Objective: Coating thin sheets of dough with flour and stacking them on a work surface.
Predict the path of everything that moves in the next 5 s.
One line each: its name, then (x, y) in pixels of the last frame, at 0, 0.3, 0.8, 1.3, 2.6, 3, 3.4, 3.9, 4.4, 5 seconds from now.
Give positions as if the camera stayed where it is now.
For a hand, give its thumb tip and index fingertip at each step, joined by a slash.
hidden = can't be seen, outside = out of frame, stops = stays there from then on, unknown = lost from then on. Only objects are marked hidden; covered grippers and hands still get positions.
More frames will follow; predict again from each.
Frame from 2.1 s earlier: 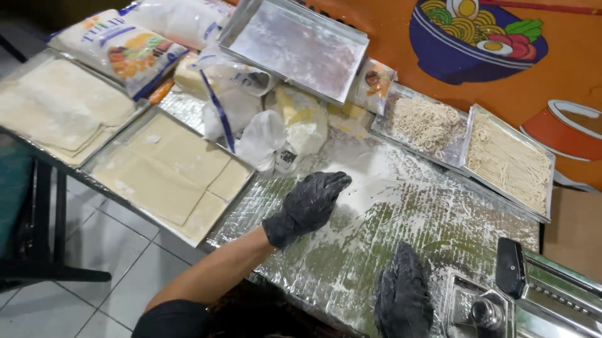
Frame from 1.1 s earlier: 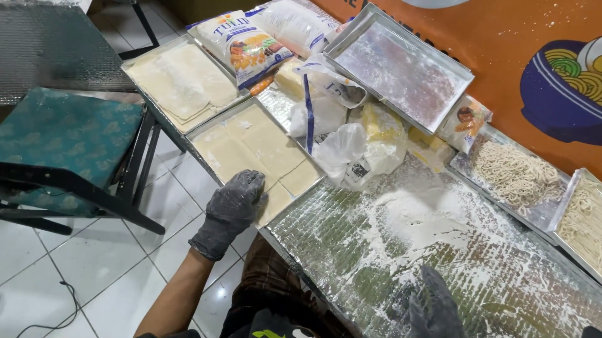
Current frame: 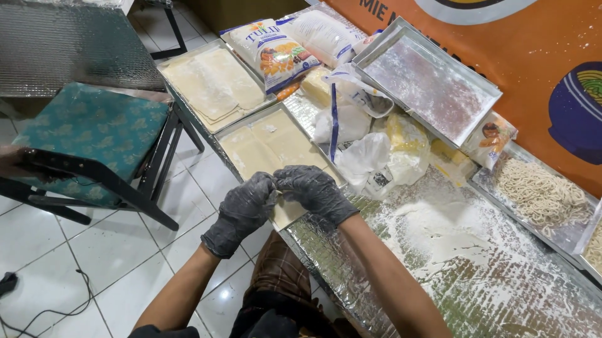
thin rectangular dough sheet: (258, 162) (254, 159) (254, 160) (270, 167) (429, 192) (512, 252) (469, 242) (457, 242) stops
left hand: (276, 195)/(274, 190) (283, 193)/(275, 178) (290, 188)/(288, 173) (268, 154)/(275, 155) (437, 137)/(427, 137) (544, 225)/(546, 231) (420, 271)/(431, 274) (390, 240)/(397, 231) (340, 196)/(347, 190) (339, 193)/(344, 185)
right hand: (282, 198)/(278, 187) (286, 181)/(285, 179) (288, 174)/(289, 174) (275, 215)/(272, 191) (437, 225)/(396, 241) (501, 254)/(483, 233) (487, 214)/(488, 213) (407, 175)/(403, 165) (363, 154)/(369, 155) (348, 170)/(358, 169)

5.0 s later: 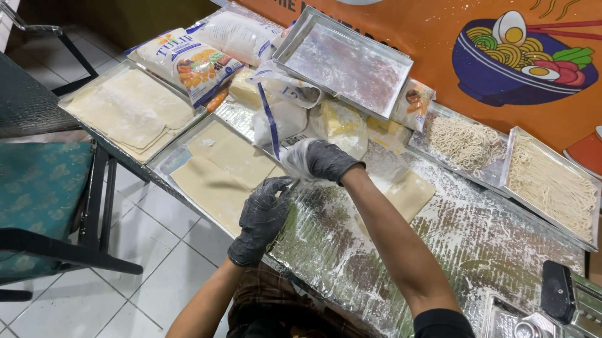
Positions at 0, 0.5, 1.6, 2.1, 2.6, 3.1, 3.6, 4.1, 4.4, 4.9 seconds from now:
small white plastic bag: (297, 159) (301, 161) (312, 160) stops
left hand: (288, 190)/(291, 180) (286, 199)/(293, 185) (286, 201)/(292, 190) (355, 185)/(363, 176) (376, 174)/(384, 166) (377, 175)/(384, 170) (375, 175)/(383, 168) (373, 175)/(379, 168) (380, 195)/(387, 176) (380, 219)/(393, 175)
right hand: (293, 164)/(304, 160) (304, 163)/(310, 162) (361, 166)/(362, 158) (422, 186)/(422, 176) (440, 178)/(443, 170) (436, 187)/(437, 179) (398, 218)/(400, 211) (394, 222)/(393, 206) (378, 219)/(391, 190) (394, 188)/(412, 168)

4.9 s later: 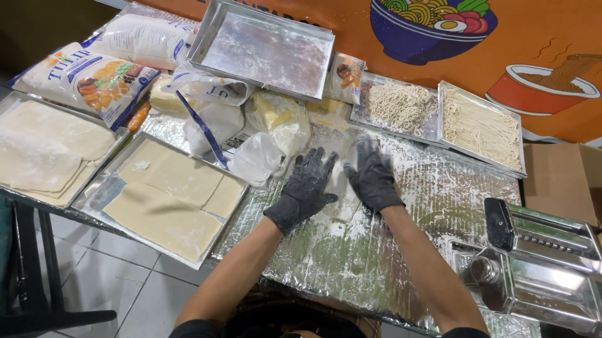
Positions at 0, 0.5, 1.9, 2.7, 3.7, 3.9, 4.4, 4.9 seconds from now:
thin rectangular dough sheet: (346, 183) (346, 183) (345, 188) (383, 127) (338, 191) stops
left hand: (336, 200)/(338, 155) (331, 190)/(336, 156) (331, 179)/(331, 164) (317, 149)/(325, 139) (332, 190)/(330, 163) (331, 192)/(330, 163) (339, 182)/(331, 152) (349, 179)/(347, 151)
right hand: (343, 166)/(357, 143) (348, 166)/(358, 143) (350, 165)/(356, 160) (397, 103)/(401, 99) (338, 172)/(349, 148) (332, 161)/(337, 138) (398, 160)/(406, 148) (376, 185)/(383, 170)

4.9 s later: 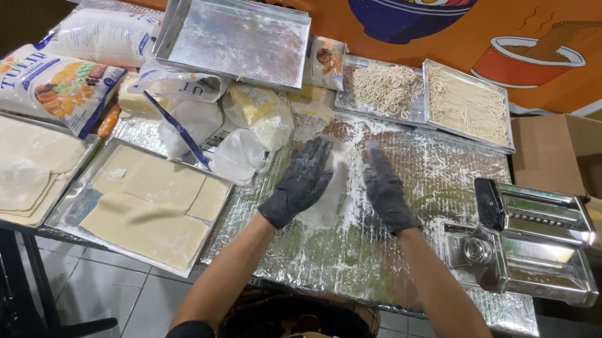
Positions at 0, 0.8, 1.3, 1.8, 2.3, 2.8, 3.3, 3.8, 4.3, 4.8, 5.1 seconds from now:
left hand: (336, 172)/(332, 142) (327, 164)/(316, 136) (336, 139)/(336, 120) (331, 143)/(331, 120) (330, 168)/(322, 140) (325, 161)/(326, 136) (323, 164)/(324, 141) (323, 164)/(323, 143) (325, 168)/(325, 149) (320, 171)/(328, 154) (323, 171)/(331, 154)
right hand: (364, 175)/(371, 158) (366, 158)/(374, 142) (351, 140)/(351, 125) (442, 155)/(448, 150) (402, 162)/(403, 154) (369, 215)/(372, 199) (358, 215)/(364, 214) (408, 114)/(407, 101) (367, 132)/(368, 124) (353, 158)/(352, 143) (350, 174)/(354, 163)

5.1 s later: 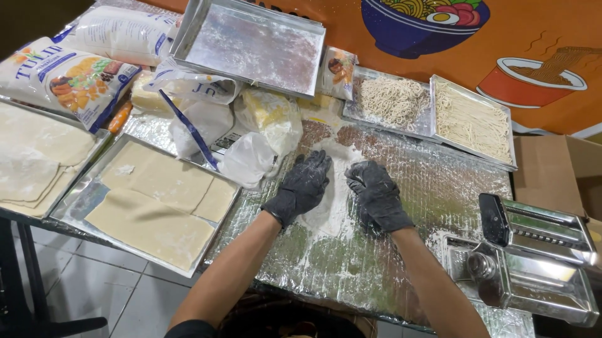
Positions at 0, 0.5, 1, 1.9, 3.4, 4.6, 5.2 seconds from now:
thin rectangular dough sheet: (330, 190) (330, 190) (330, 190) (330, 190) (325, 194) (369, 155) (338, 189)
left hand: (328, 178)/(336, 162) (321, 179)/(326, 162) (319, 178)/(324, 158) (322, 180)/(329, 158) (322, 164)/(319, 142) (314, 159)/(317, 140) (330, 200)/(332, 171)
right hand: (353, 183)/(357, 172) (372, 137)/(380, 122) (330, 176)/(342, 150) (322, 244)/(319, 212) (333, 165)/(342, 155) (352, 167)/(352, 165) (340, 180)/(350, 156)

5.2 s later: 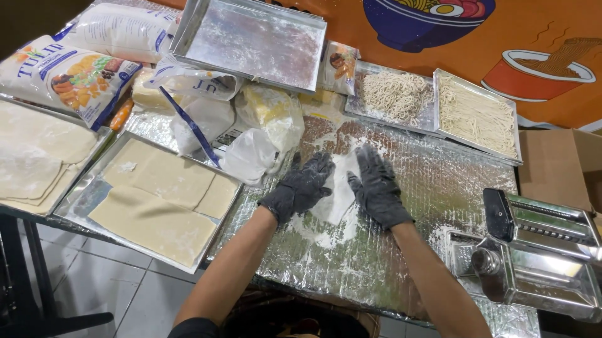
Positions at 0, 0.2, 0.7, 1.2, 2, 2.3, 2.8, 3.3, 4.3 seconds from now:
thin rectangular dough sheet: (340, 188) (340, 188) (340, 188) (340, 188) (340, 188) (340, 188) (341, 191) (411, 134) (406, 137)
left hand: (333, 197)/(335, 167) (334, 198)/(336, 167) (320, 185)/(333, 171) (323, 177)/(342, 169) (326, 149)/(336, 136) (330, 149)/(337, 136) (322, 166)/(331, 152) (316, 157)/(328, 141) (324, 157)/(327, 145)
right hand: (343, 177)/(353, 152) (335, 179)/(339, 155) (328, 221)/(336, 186) (316, 237)/(312, 208) (304, 218)/(296, 191) (323, 175)/(334, 160) (356, 169)/(367, 161) (423, 117)/(436, 116) (415, 118)/(419, 116)

